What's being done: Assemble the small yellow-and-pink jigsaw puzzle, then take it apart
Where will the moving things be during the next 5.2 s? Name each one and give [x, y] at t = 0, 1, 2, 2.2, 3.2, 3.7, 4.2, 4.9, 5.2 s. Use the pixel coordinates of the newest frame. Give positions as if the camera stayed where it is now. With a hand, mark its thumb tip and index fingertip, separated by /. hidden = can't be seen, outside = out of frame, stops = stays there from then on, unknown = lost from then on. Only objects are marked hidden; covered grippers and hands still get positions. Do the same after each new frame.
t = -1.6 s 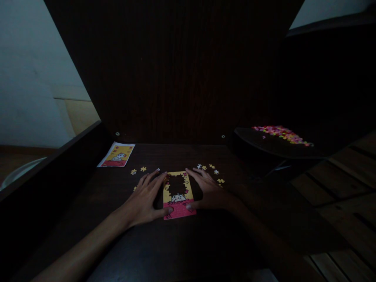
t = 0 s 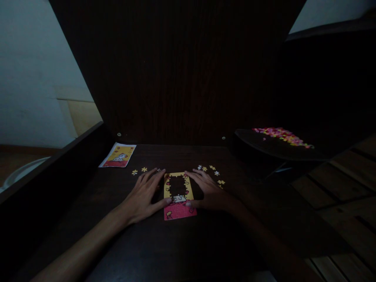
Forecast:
yellow jigsaw piece: [135, 172] [138, 174] [172, 193] [173, 192] [171, 193] [171, 193] hidden hidden hidden
left hand: [169, 198]/[165, 171] [136, 174]/[136, 174] [171, 191]/[172, 193] [171, 190]/[172, 193] [164, 193]/[168, 189] [166, 197]/[171, 193] [166, 198]/[171, 195] [168, 198]/[173, 196] [170, 206]/[177, 199]
right hand: [186, 207]/[185, 172] [188, 189]/[184, 175] [176, 197]/[170, 196] [176, 196]/[171, 194] [175, 196]/[172, 193] [175, 196]/[172, 193] [174, 202]/[172, 199] [186, 187]/[180, 184] [208, 166]/[201, 167]

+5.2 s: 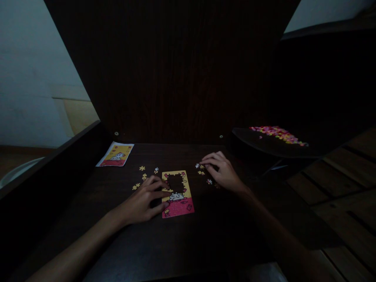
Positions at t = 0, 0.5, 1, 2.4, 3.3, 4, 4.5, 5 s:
left hand: [167, 204]/[175, 197] [167, 205]/[175, 197] [159, 188]/[165, 182] [129, 167]/[134, 162] [136, 171]/[140, 169] [142, 176]/[150, 169] [146, 181]/[155, 171] [167, 201]/[171, 184]
right hand: [206, 164]/[199, 166] [217, 167]/[210, 169] [217, 168]/[214, 170] [209, 171]/[206, 172] [217, 167]/[214, 170] [214, 177]/[209, 176] [208, 180]/[207, 179] [196, 167]/[197, 167]

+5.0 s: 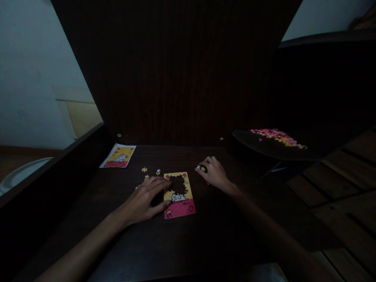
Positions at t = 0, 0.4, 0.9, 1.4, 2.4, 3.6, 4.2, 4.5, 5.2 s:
white jigsaw piece: [198, 168] [197, 169] [195, 170] [193, 172] [178, 191] stops
left hand: [169, 202]/[173, 185] [170, 207]/[172, 182] [169, 206]/[170, 179] stops
right hand: [197, 169]/[198, 168] [197, 170]/[197, 168] [196, 172]/[195, 170] [194, 173]/[194, 173] [179, 194]/[177, 193] [185, 192]/[179, 189] [217, 169]/[210, 169] [219, 169]/[213, 170] [212, 178]/[210, 177]

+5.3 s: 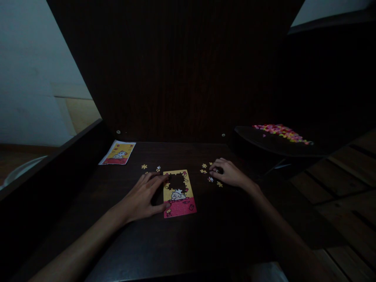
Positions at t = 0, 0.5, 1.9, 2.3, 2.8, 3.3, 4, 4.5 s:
white-and-yellow jigsaw piece: [216, 170] hidden [216, 169] [216, 171] [212, 172] [209, 172] [185, 191] [183, 192]
left hand: [168, 203]/[169, 177] [168, 203]/[168, 176] [142, 174]/[148, 164] [147, 175]/[151, 165] [148, 177]/[154, 168] [148, 178]/[156, 171] [165, 201]/[168, 189] [164, 201]/[167, 190]
right hand: [211, 173]/[210, 173] [205, 173]/[205, 174] [218, 170]/[216, 170] [217, 172]/[215, 170] [213, 173]/[210, 172] [211, 173]/[207, 170] [186, 191]/[183, 192] [185, 193]/[182, 195]

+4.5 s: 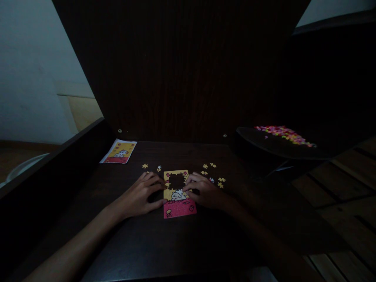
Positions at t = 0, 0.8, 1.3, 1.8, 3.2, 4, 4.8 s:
left hand: [165, 201]/[168, 190] [165, 201]/[168, 190] [165, 201]/[169, 190] [165, 201]/[169, 191] [167, 201]/[168, 176] [156, 172]/[160, 164] [160, 172]/[155, 171]
right hand: [186, 193]/[182, 195] [191, 192]/[184, 198] [191, 192]/[185, 198] [192, 189]/[184, 191] [189, 207]/[185, 169] [212, 178]/[205, 171] [211, 182]/[208, 179]

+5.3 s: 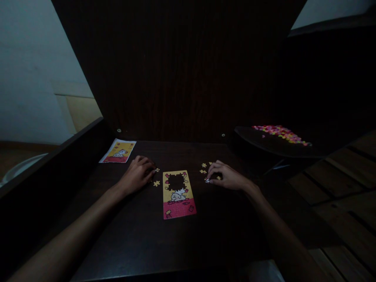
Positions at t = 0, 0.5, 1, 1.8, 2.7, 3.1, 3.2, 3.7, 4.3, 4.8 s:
white jigsaw piece with pink marks: [157, 170] [164, 175] [178, 185] [180, 186] stops
white jigsaw piece with dark marks: [207, 180] [204, 182] [202, 182] [201, 182] [182, 187] hidden hidden hidden hidden hidden
left hand: [155, 171]/[156, 170] [164, 177]/[166, 175] [177, 187]/[180, 186] [182, 187]/[185, 187] [174, 198]/[181, 189] [174, 200]/[181, 190] [174, 200]/[181, 191] [174, 200]/[181, 192] [176, 200]/[183, 194] [166, 186]/[176, 177]
right hand: [208, 182]/[207, 181] [204, 185]/[202, 182] [203, 184]/[201, 183] [202, 185]/[200, 182] [182, 193]/[179, 188] [184, 199]/[182, 194] [184, 199]/[182, 195] [184, 199]/[183, 194] [187, 191]/[185, 189] [188, 196]/[185, 192]

